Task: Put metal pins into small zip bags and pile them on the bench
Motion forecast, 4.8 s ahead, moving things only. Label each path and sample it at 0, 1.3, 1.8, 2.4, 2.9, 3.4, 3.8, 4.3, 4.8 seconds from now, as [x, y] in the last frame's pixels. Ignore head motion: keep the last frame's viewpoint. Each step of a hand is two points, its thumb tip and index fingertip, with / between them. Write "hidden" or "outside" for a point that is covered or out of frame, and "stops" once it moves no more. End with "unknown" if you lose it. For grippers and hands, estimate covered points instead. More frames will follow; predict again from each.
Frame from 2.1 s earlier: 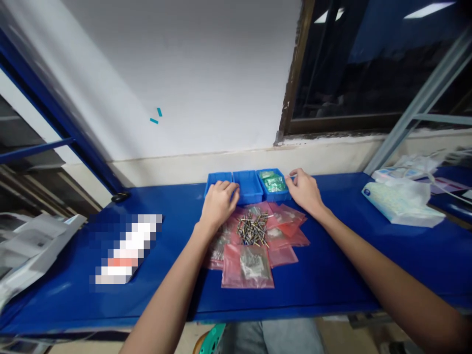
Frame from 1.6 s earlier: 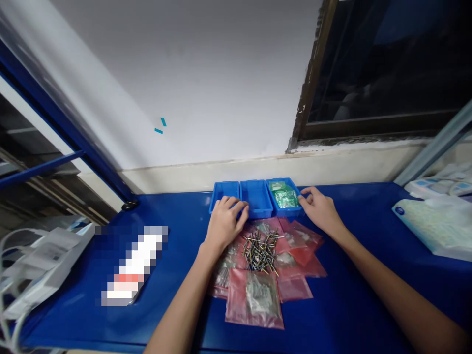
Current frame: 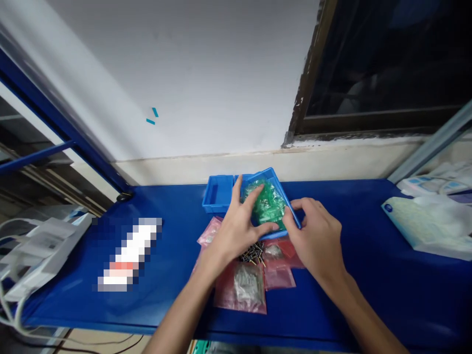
blue plastic bin: [267, 203] [270, 210] [269, 207] [262, 206] [259, 213] [271, 209] [278, 205] [275, 209] [265, 218]
green zip bag of pins: hidden [218, 230] [221, 239] [214, 270] stops
green zip bag of pins: hidden hidden hidden hidden [257, 208] [237, 209] [243, 221] [242, 235] [234, 237]
bunch of green zip bags: [268, 204] [270, 210] [268, 208] [265, 208] [266, 217] [270, 208] [278, 203] [274, 205] [266, 213]
left hand: [275, 226]/[267, 186] [226, 227]/[219, 227] [209, 227]/[199, 214] [270, 227]/[262, 191] [256, 220]/[260, 208] [249, 215]/[246, 216] [254, 225]/[234, 232] [250, 221]/[247, 216] [271, 231]/[260, 191]
right hand: [291, 208]/[291, 213] [286, 204]/[291, 200] [285, 203]/[291, 200] [276, 206]/[285, 196] [272, 208]/[280, 201] [285, 202]/[291, 198] [292, 199]/[299, 195] [288, 201]/[294, 197] [278, 211]/[284, 200]

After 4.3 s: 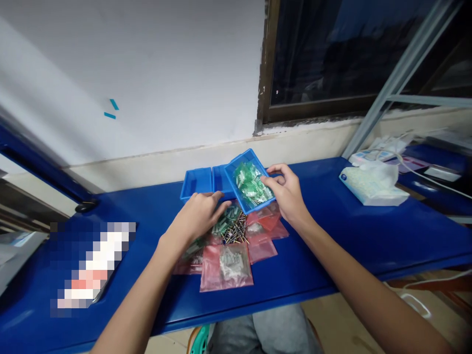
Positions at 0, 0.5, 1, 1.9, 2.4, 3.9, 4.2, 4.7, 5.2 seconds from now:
blue plastic bin: [250, 182] [241, 189] [246, 184] [257, 180] [258, 177] [255, 175] stops
green zip bag of pins: [224, 219] [217, 221] [210, 223] stops
bunch of green zip bags: [251, 184] [245, 191] [244, 200] [241, 204] [242, 212] stops
left hand: [230, 202]/[228, 200] [250, 206]/[235, 169] [250, 206]/[251, 189] [242, 212]/[223, 186] [216, 197]/[223, 191] [216, 192]/[221, 191] [217, 191]/[223, 192] [214, 191]/[220, 188] [169, 244]/[170, 234]
right hand: [263, 177]/[268, 173] [254, 185]/[259, 175] [255, 188]/[256, 181] [266, 195]/[263, 184] [270, 193]/[268, 181] [266, 166]/[263, 177] [263, 167]/[261, 173] [265, 167]/[263, 169] [295, 219]/[294, 209]

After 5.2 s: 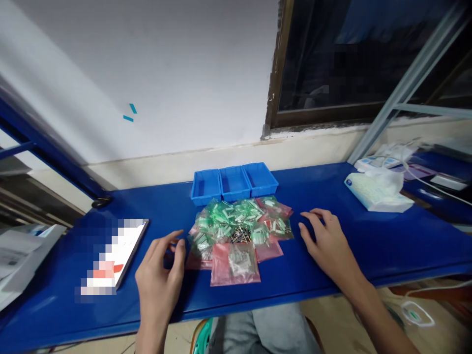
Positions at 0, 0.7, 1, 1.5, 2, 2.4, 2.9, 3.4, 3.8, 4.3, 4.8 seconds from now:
left hand: [184, 242]/[183, 232] [179, 241]/[180, 236] [179, 241]/[177, 234] [176, 245]/[174, 237] [183, 245]/[183, 238] [193, 250]/[197, 245] [242, 228]/[245, 230] [240, 234]/[241, 232] [241, 232]/[236, 235] [240, 218]/[242, 219] [231, 204]/[232, 205]
right hand: [300, 222]/[300, 212] [303, 219]/[299, 215] [316, 217]/[311, 215] [303, 222]/[298, 219] [308, 223]/[303, 219] [287, 229]/[281, 225] [268, 194]/[259, 190] [265, 197]/[260, 200] [249, 210]/[244, 213] [247, 216]/[244, 216] [242, 203]/[240, 207]

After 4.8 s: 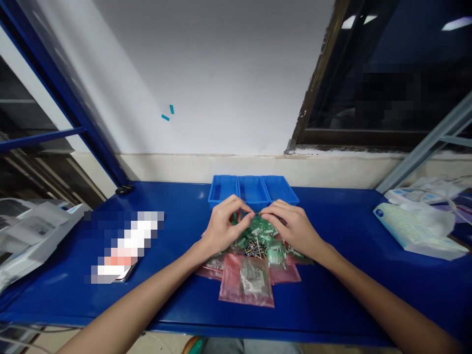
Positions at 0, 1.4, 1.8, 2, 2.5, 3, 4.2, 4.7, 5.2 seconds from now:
metal pin: [257, 213] [258, 217] [259, 214] [258, 214] [263, 211] [294, 196] [465, 349] outside [314, 289]
left hand: [253, 213]/[253, 215] [253, 221]/[258, 219] [257, 217]/[258, 215] [256, 216]/[256, 214] [262, 215]/[265, 214] [247, 198]/[249, 198] outside unknown
right hand: [264, 215]/[260, 218] [261, 221]/[262, 228] [265, 219]/[260, 223] [265, 218]/[261, 224] [269, 215]/[266, 223] [298, 208]/[292, 205] outside/[442, 348] outside [336, 318]/[323, 308]

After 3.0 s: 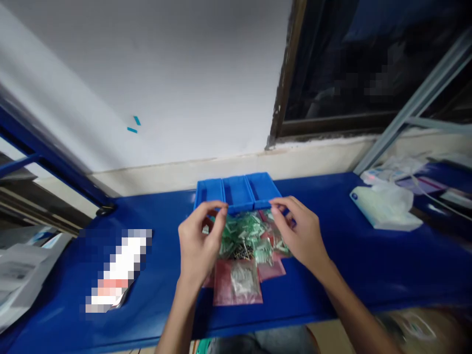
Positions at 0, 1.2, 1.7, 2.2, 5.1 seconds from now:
metal pin: [270, 205] [402, 323] [410, 353] [288, 293] [242, 197]
left hand: [223, 217]/[226, 215] outside unknown
right hand: [275, 216]/[269, 213] [404, 337]/[389, 323] outside/[396, 350] [305, 321]/[297, 309] outside

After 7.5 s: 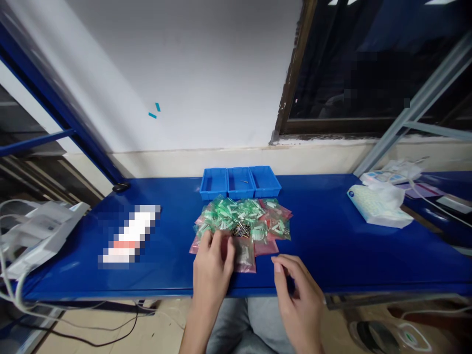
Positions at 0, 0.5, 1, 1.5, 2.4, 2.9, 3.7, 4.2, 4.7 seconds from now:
pink zip bag of pins: [241, 254] [234, 256] [235, 270] [232, 274] [237, 259] [241, 226] [238, 241] [251, 236] [250, 233]
left hand: [229, 237]/[230, 239] [240, 289]/[233, 252] [219, 288]/[229, 262] [217, 284]/[226, 280] [225, 258]/[226, 247] [239, 246]/[244, 228] [238, 254]/[233, 233] [246, 260]/[261, 236] [241, 253]/[250, 230]
right hand: [280, 267]/[272, 264] [262, 277]/[255, 266] [266, 292]/[255, 274] [267, 299]/[256, 279] [254, 250]/[245, 244] [247, 240]/[246, 238] [258, 249]/[256, 243] [262, 246]/[263, 240] [273, 249]/[269, 228]

